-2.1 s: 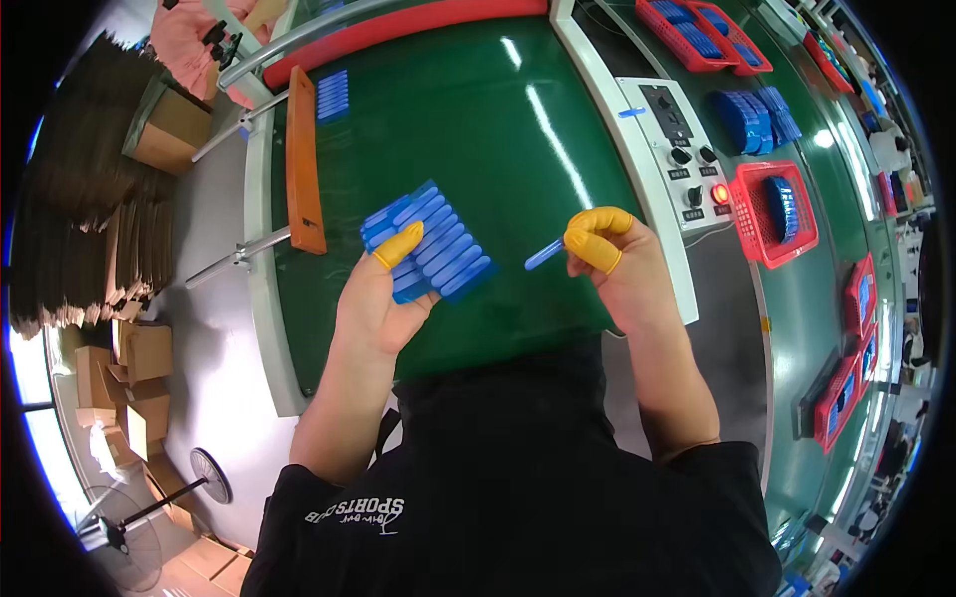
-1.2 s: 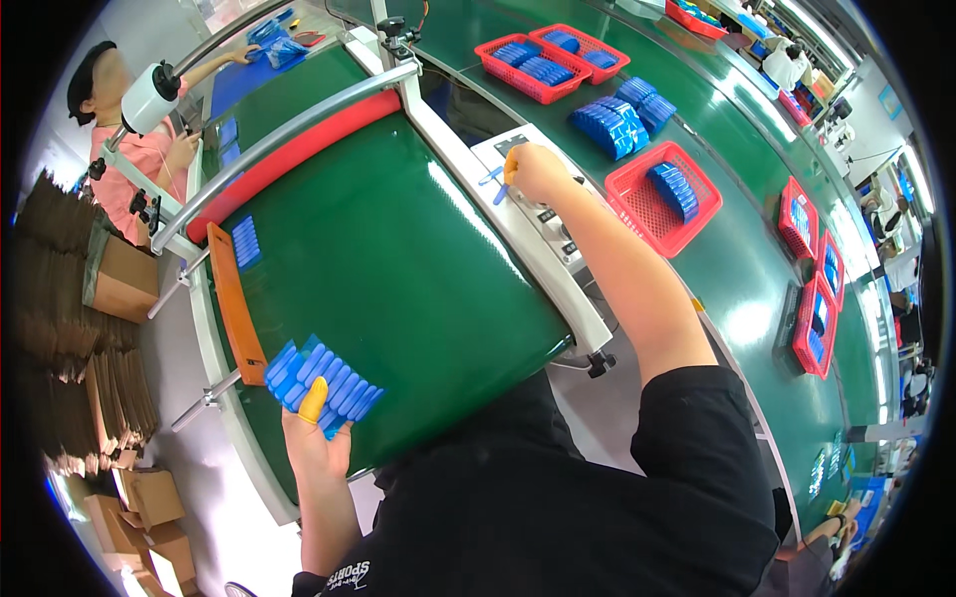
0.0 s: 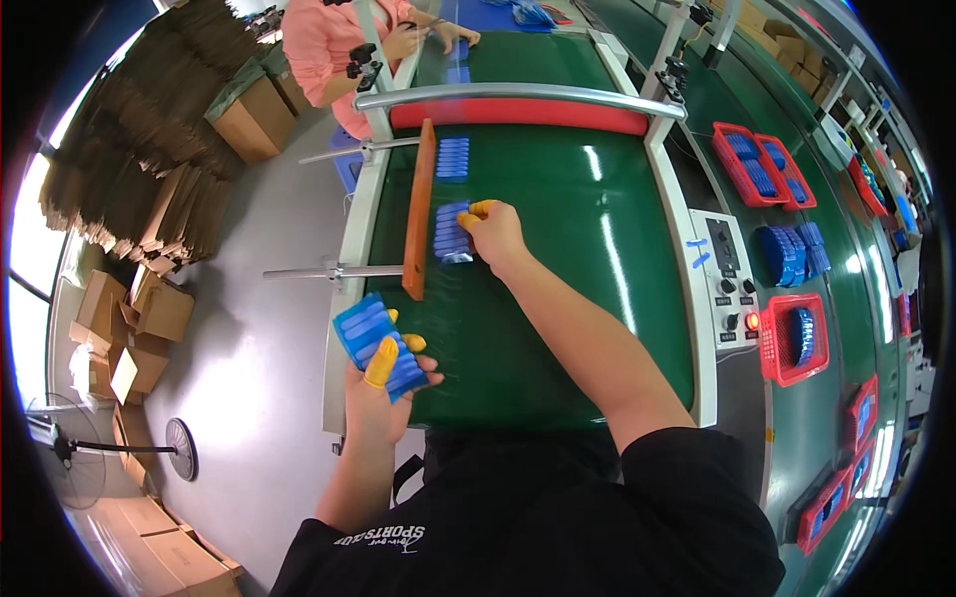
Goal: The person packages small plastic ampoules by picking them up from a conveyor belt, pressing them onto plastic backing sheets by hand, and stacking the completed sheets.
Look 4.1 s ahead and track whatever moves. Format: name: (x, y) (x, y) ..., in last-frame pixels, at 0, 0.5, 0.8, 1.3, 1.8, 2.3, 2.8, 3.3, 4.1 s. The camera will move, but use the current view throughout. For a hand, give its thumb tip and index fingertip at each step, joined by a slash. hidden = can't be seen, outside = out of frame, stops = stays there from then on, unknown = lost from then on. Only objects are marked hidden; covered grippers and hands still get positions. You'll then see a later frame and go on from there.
blue ampoule sheet: (379, 348) (385, 355) (393, 341) (449, 330) (511, 317) (521, 324) (516, 326) (529, 304) (528, 305)
blue ampoule sheet: hidden hidden hidden (413, 316) (477, 308) (491, 306) (486, 310) (486, 302) (480, 304)
small blue plastic ampoule: (701, 260) (701, 260) (701, 260) (701, 260) (701, 260) (701, 260) (698, 260) (549, 314) (537, 296)
left hand: (384, 342)/(391, 318) (348, 342)/(394, 326) (377, 337)/(404, 317) (442, 329)/(456, 313) (501, 322)/(508, 313) (518, 325)/(522, 314) (510, 327)/(515, 317) (527, 325)/(525, 300) (530, 331)/(530, 306)
right hand: (457, 216)/(461, 216) (453, 212)/(470, 210) (464, 213)/(482, 204) (467, 323)/(468, 322) (529, 319)/(526, 319) (702, 243)/(709, 238) (691, 242)/(707, 243) (582, 317)/(576, 310) (568, 303)/(561, 301)

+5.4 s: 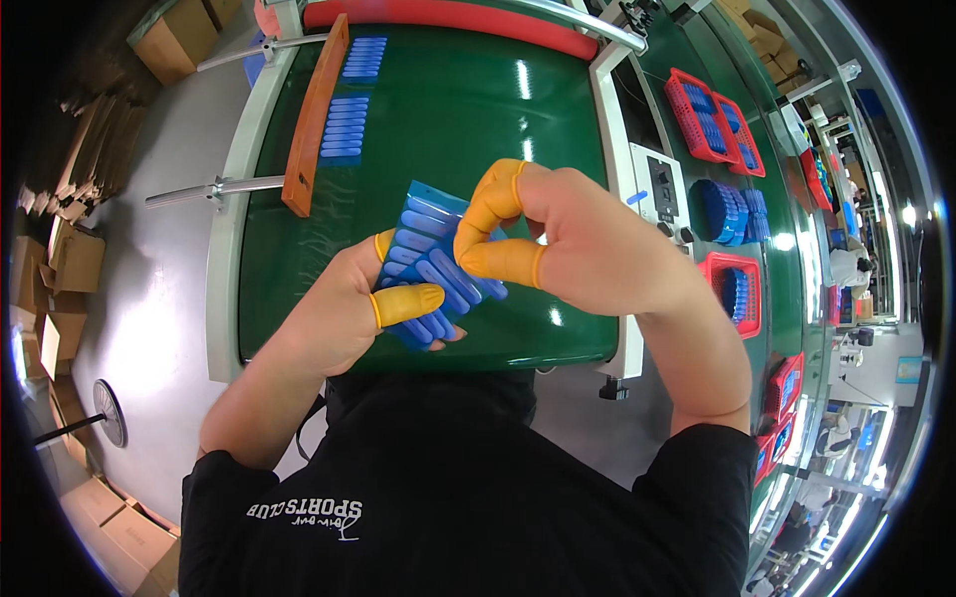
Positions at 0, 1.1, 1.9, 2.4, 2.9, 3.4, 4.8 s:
blue ampoule sheet: (426, 257) (417, 265) (412, 231) (385, 217) (369, 222) (470, 197) (504, 253)
blue ampoule sheet: (466, 279) (464, 282) (364, 223) (338, 228) (325, 243) (373, 278) (512, 303)
left hand: (443, 297)/(452, 269) (442, 272)/(446, 261) (400, 229)/(405, 224) (348, 229)/(367, 216) (335, 233)/(350, 221) (369, 266)/(385, 266) (473, 262)/(485, 254)
right hand: (481, 261)/(471, 248) (451, 247)/(434, 223) (460, 225)/(480, 215) (409, 204)/(412, 210) (389, 192)/(395, 195) (499, 172)/(496, 179) (535, 235)/(533, 238)

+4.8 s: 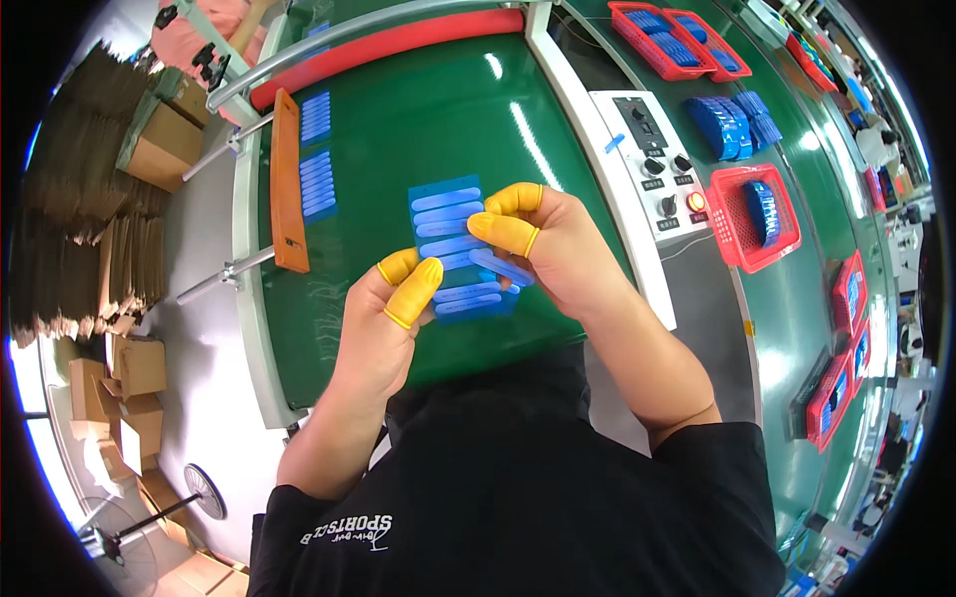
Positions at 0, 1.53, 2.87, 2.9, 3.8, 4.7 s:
blue ampoule sheet: (456, 248) (423, 272) (416, 269) (414, 268) (401, 260) (395, 258)
left hand: (426, 265)/(443, 254) (391, 264)/(418, 263) (419, 282)/(429, 258) (421, 281)/(430, 257) (402, 279)/(404, 256) (403, 284)/(403, 254)
right hand: (475, 220)/(481, 224) (469, 273)/(461, 252) (447, 269)/(447, 258) (446, 269)/(446, 257) (446, 258)/(451, 260) (435, 267)/(444, 261)

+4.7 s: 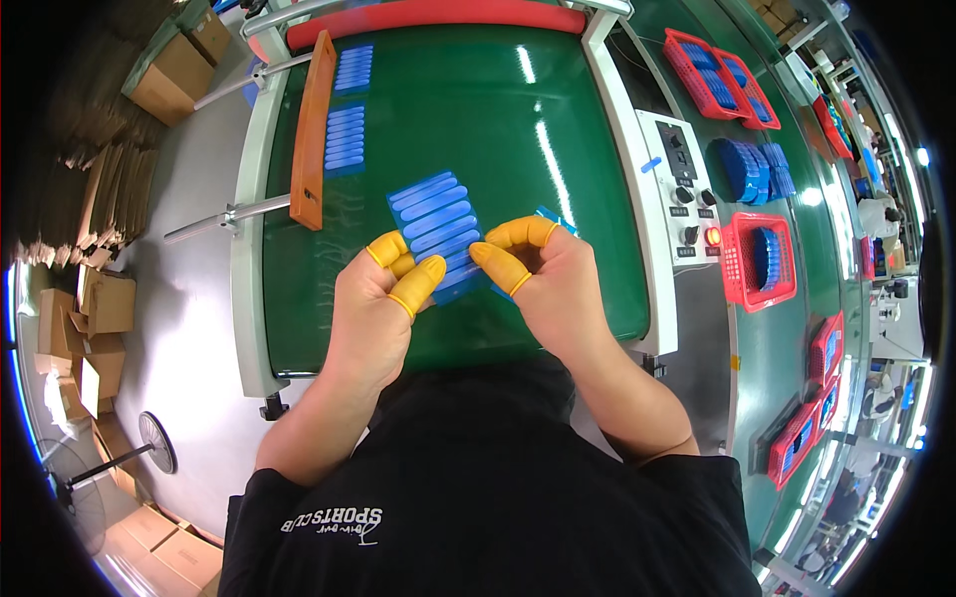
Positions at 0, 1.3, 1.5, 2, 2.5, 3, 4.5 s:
blue ampoule sheet: (439, 236) (393, 247) (368, 245) (345, 220) (341, 229) (354, 221) (354, 221)
small blue plastic ampoule: (650, 164) (650, 164) (650, 164) (650, 164) (650, 164) (650, 164) (576, 255)
left hand: (437, 265)/(440, 232) (394, 272)/(387, 230) (365, 257)/(373, 230) (316, 255)/(327, 249) (310, 276)/(308, 268) (305, 289)/(304, 271) (510, 249)/(498, 224)
right hand: (477, 253)/(484, 248) (425, 168)/(420, 183) (394, 179)/(393, 187) (365, 167)/(366, 176) (363, 179)/(366, 184) (384, 170)/(391, 164) (600, 248)/(607, 246)

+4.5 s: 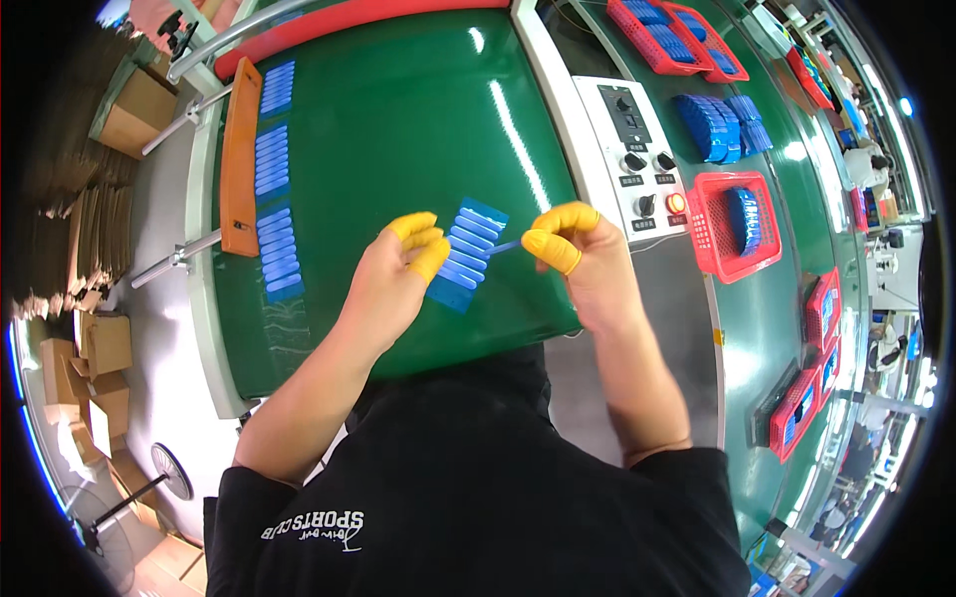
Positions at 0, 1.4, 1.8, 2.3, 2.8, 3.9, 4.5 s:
blue ampoule sheet: (466, 254) (471, 259) (473, 255) (436, 243) (421, 256) (400, 289) (399, 286)
small blue plastic ampoule: (505, 246) (528, 250) (460, 235) (436, 200) (427, 206) (414, 294) (403, 295)
left hand: (440, 247)/(430, 221) (476, 218)/(477, 208) (467, 213)/(473, 199) (429, 272)/(425, 263) (409, 273)/(409, 282) (395, 303)/(406, 272) (398, 304)/(410, 272)
right hand: (529, 236)/(538, 232) (546, 264)/(544, 260) (481, 243)/(476, 241) (469, 209)/(459, 215) (459, 215)/(452, 219) (451, 293)/(455, 289) (440, 293)/(446, 287)

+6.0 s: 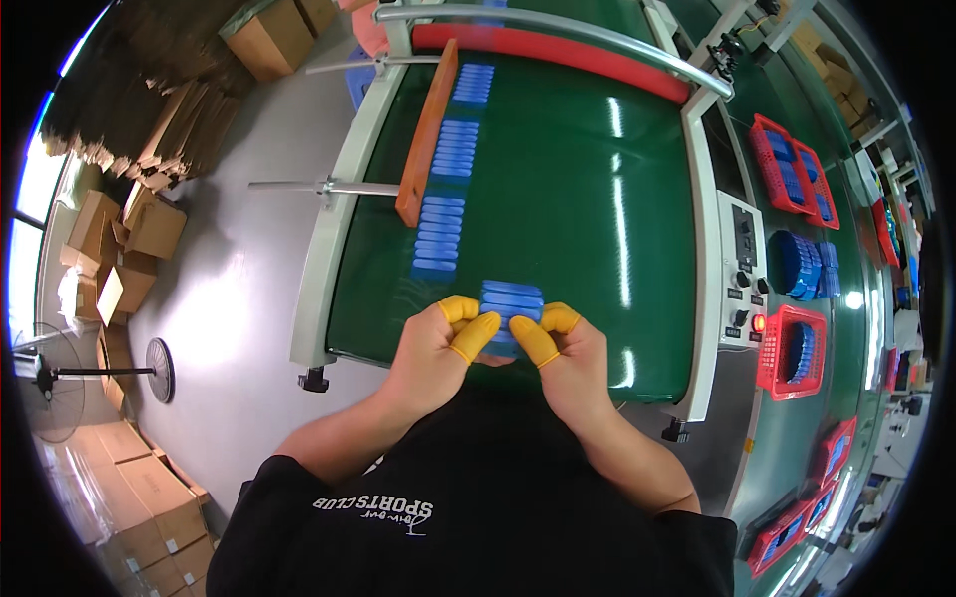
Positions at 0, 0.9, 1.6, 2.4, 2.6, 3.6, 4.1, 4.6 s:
blue ampoule sheet: (508, 316) (424, 338) (417, 342) stops
left hand: (494, 318)/(503, 320) (401, 372)/(397, 370) (401, 368)/(393, 365) (326, 330)/(328, 330) (355, 314)/(360, 313) (476, 313)/(473, 298) (491, 327)/(492, 311) (483, 324)/(485, 311)
right hand: (518, 327)/(522, 327) (444, 321)/(458, 300) (441, 327)/(459, 300) (472, 318)/(482, 303) (671, 291)/(681, 272) (776, 344)/(802, 337) (779, 341)/(802, 333) (801, 336)/(808, 336)

